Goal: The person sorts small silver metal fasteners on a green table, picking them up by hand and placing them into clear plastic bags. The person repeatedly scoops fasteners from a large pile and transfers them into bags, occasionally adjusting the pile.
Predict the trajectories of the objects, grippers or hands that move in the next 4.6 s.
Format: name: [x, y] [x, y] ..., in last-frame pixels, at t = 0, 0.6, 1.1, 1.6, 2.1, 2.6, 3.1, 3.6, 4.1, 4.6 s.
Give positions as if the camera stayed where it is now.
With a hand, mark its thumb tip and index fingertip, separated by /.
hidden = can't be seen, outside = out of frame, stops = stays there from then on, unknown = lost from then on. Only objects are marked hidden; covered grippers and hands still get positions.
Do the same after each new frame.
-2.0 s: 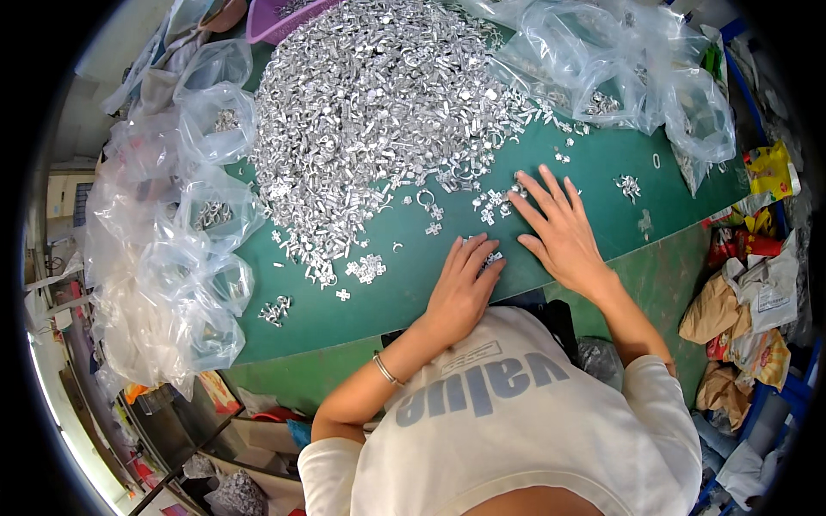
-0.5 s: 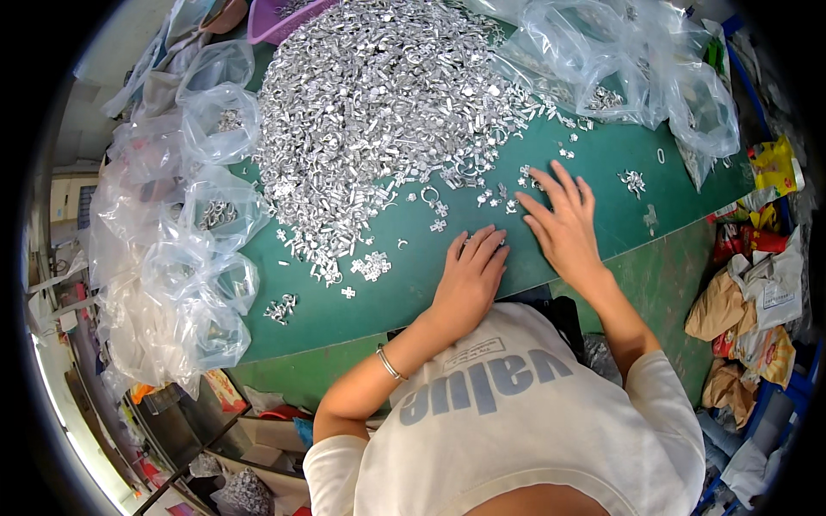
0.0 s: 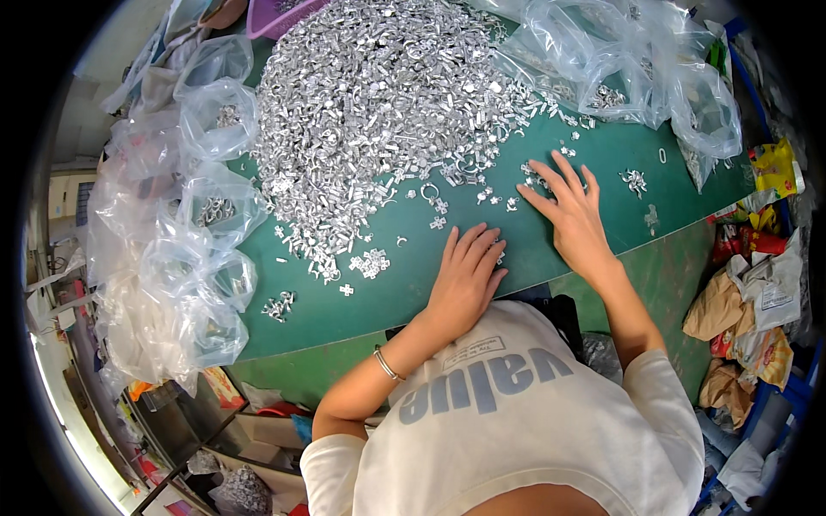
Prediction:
bunch of cross-shaped silver pieces: [499, 255] [481, 258] [469, 275] [474, 277] [467, 268] [454, 270] [452, 268] [460, 259] stops
small cluster of silver crosses: [370, 263] [370, 263] [370, 263] [370, 263] [404, 269] hidden hidden hidden hidden hidden
left hand: [499, 273]/[503, 245] [475, 278]/[469, 242] [439, 258]/[442, 224] [454, 287]/[468, 260] [411, 284]/[404, 262] [430, 291]/[419, 261] [437, 290]/[418, 251] [365, 282]/[347, 277] [437, 272]/[422, 254] [357, 208]/[334, 179]
right hand: [558, 212]/[524, 187] [507, 285]/[500, 240] [473, 261]/[458, 214] [487, 286]/[466, 247] [484, 274]/[465, 239] [473, 292]/[452, 243] [468, 295]/[448, 239] [480, 266]/[467, 231] [484, 277]/[468, 230] [479, 268]/[469, 228]

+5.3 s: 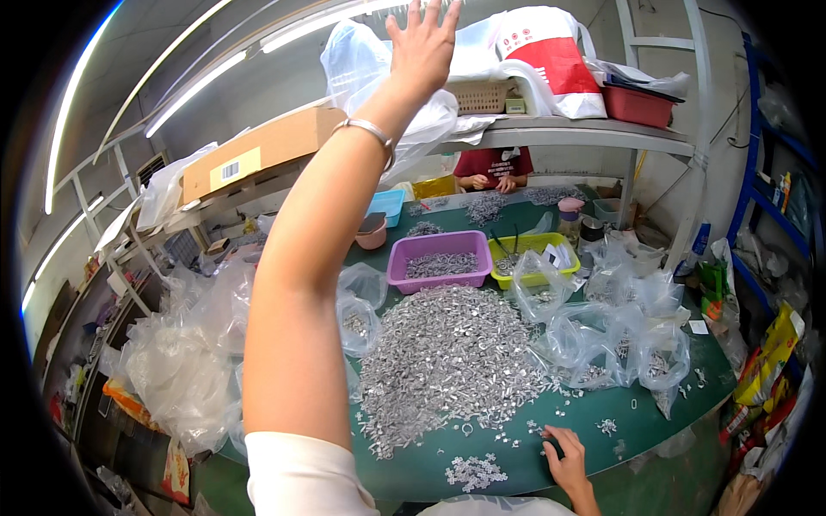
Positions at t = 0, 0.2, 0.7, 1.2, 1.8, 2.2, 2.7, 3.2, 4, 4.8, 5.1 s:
clear plastic bag: hidden hidden [470, 40] [441, 170] [511, 392] [475, 399] [475, 403] [476, 408] [462, 412] [471, 394] [459, 409]
left hand: [437, 44]/[444, 16] [424, 24]/[426, 26] [445, 29]/[442, 31] [517, 52]/[517, 51] [511, 444]/[502, 438] [435, 406]/[431, 403] [442, 412]/[448, 404] [456, 422]/[459, 403] [446, 413]/[425, 385] [463, 474]/[446, 451] [453, 433]/[462, 410]
right hand: [544, 445]/[546, 431] [549, 443]/[550, 431] [547, 446]/[546, 437] [573, 431]/[571, 422] [510, 420]/[509, 422] [492, 429]/[499, 431] [516, 416]/[511, 412] [513, 410]/[512, 418] [479, 412]/[481, 413] [483, 432]/[485, 424] [476, 437]/[476, 427]

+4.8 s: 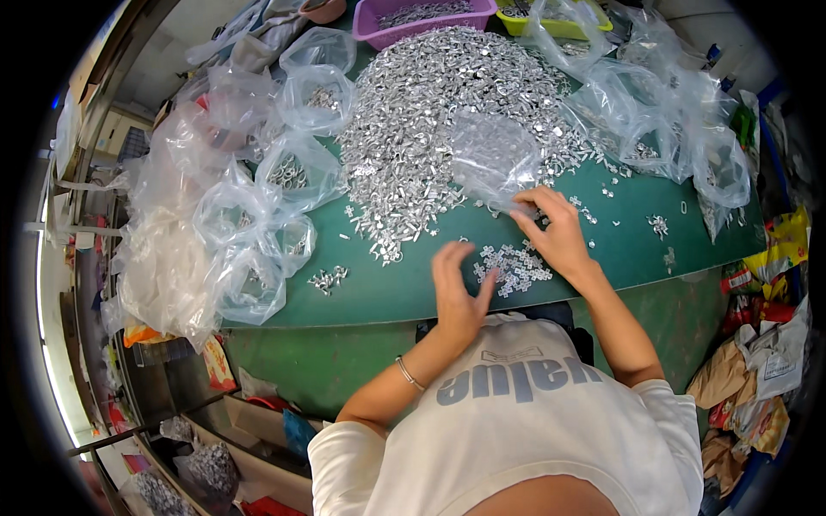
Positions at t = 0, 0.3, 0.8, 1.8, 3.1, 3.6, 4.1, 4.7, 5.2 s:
clear plastic bag: [494, 159] [480, 181] [469, 189] [469, 189] [478, 200] [490, 194] [523, 205] [606, 201] [659, 219]
bunch of cross-shaped silver pieces: [512, 268] [512, 268] [512, 268] [487, 298] [466, 256] [501, 218] [534, 214] [586, 203] [645, 222]
left hand: [493, 274]/[470, 244] [474, 217]/[485, 183] [443, 288]/[440, 241] [478, 282]/[510, 284] [461, 226]/[477, 222] [497, 189]/[495, 164] [505, 177]/[495, 154] [586, 168]/[592, 150] [625, 175]/[639, 162]
right hand: [515, 213]/[518, 202] [509, 222]/[508, 207] [516, 303]/[511, 247] [492, 306]/[488, 271] [499, 229]/[496, 219] [518, 202]/[510, 197] [540, 175]/[528, 166] [647, 207]/[640, 205] [691, 236]/[687, 227]

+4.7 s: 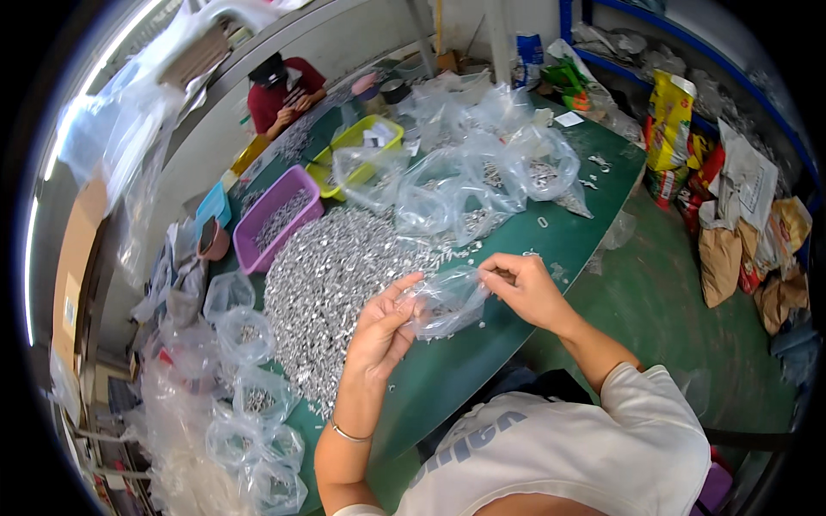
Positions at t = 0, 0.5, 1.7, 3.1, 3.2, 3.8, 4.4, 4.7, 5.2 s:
clear plastic bag: [447, 302] [507, 268] [545, 152] hidden hidden hidden hidden hidden hidden
bunch of cross-shaped silver pieces: [436, 313] [499, 280] hidden hidden hidden hidden hidden hidden hidden
silver metal ring: hidden hidden hidden [412, 358] [412, 358] [417, 376] hidden hidden hidden
left hand: [409, 299]/[415, 275] [454, 267]/[461, 245] [474, 278]/[469, 253] [408, 380]/[397, 362] [410, 383]/[398, 365] [422, 379]/[422, 372] [281, 405]/[273, 401] [334, 362]/[317, 346] [328, 324]/[305, 313]
right hand: [481, 277]/[479, 278] [547, 250]/[537, 249] [566, 154]/[565, 156] [428, 351]/[420, 344] [432, 348]/[425, 341] [422, 372]/[418, 368] [427, 378]/[419, 375] [383, 328]/[365, 313] [358, 280]/[347, 247]

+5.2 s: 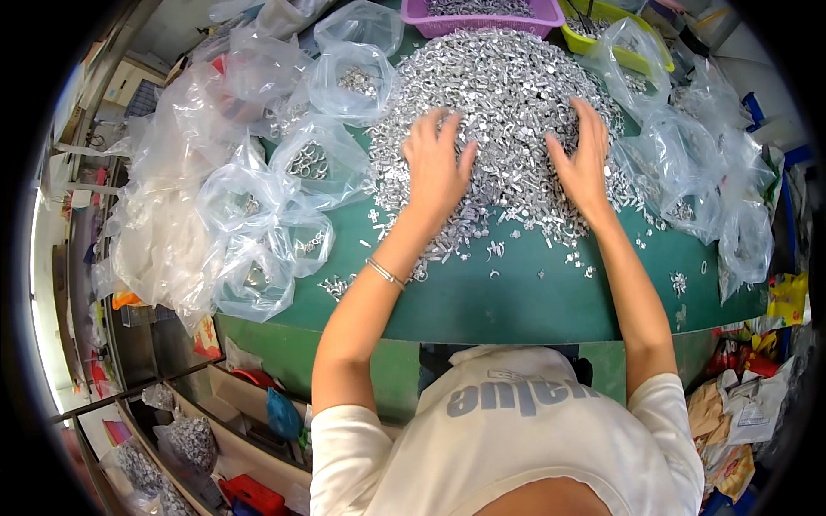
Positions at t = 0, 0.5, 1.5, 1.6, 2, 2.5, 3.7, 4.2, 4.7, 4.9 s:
large pile of silver fasteners: [497, 135] [494, 145] [496, 144] [496, 141] [498, 139] [498, 137] [497, 153] stops
left hand: [475, 143]/[459, 111] [496, 148]/[472, 95] [502, 163]/[490, 104] [501, 165]/[490, 105] [504, 176]/[497, 119] [499, 185]/[499, 132] [497, 231]/[505, 198] [480, 291]/[492, 277] [493, 294]/[511, 280] [490, 285]/[505, 270]
right hand: [549, 134]/[574, 98] [520, 118]/[538, 86] [516, 133]/[532, 102] [518, 134]/[533, 99] [517, 140]/[530, 108] [516, 153]/[524, 123] [513, 229]/[511, 195] [542, 285]/[537, 265] [555, 257]/[556, 249] [558, 264]/[555, 253]

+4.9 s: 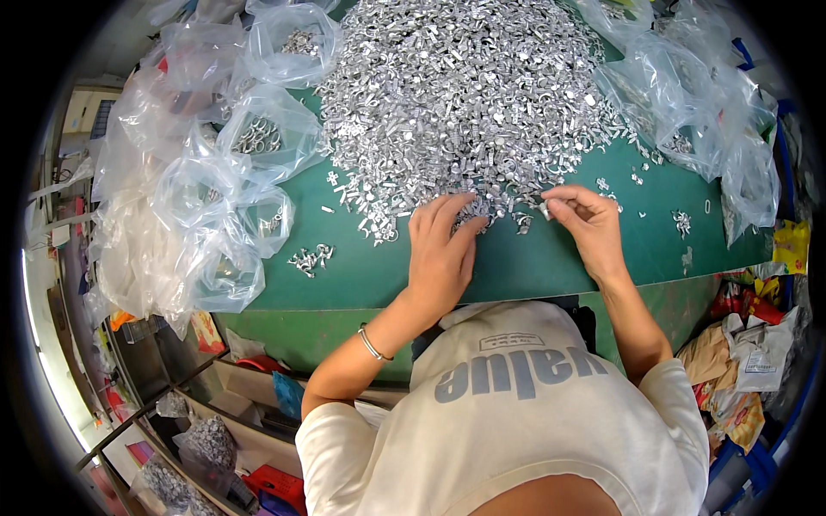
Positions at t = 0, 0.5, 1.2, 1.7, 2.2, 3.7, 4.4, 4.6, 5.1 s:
small handful of silver fasteners: [545, 209] [526, 226] [483, 246] [426, 257] [412, 254] hidden hidden hidden hidden
left hand: [470, 237]/[483, 218] [519, 247]/[515, 214] [481, 257]/[479, 230] [431, 263]/[422, 243] [421, 254]/[414, 234] [418, 245]/[416, 224] [435, 241]/[443, 226] [447, 223]/[458, 206] [455, 232]/[462, 215]
right hand: [545, 206]/[539, 195] [535, 234]/[531, 213] [527, 246]/[525, 233] [465, 216]/[465, 206] [459, 225]/[450, 209] [690, 88]/[688, 80] [538, 198]/[540, 183] [489, 221]/[489, 196] [560, 191]/[560, 187]

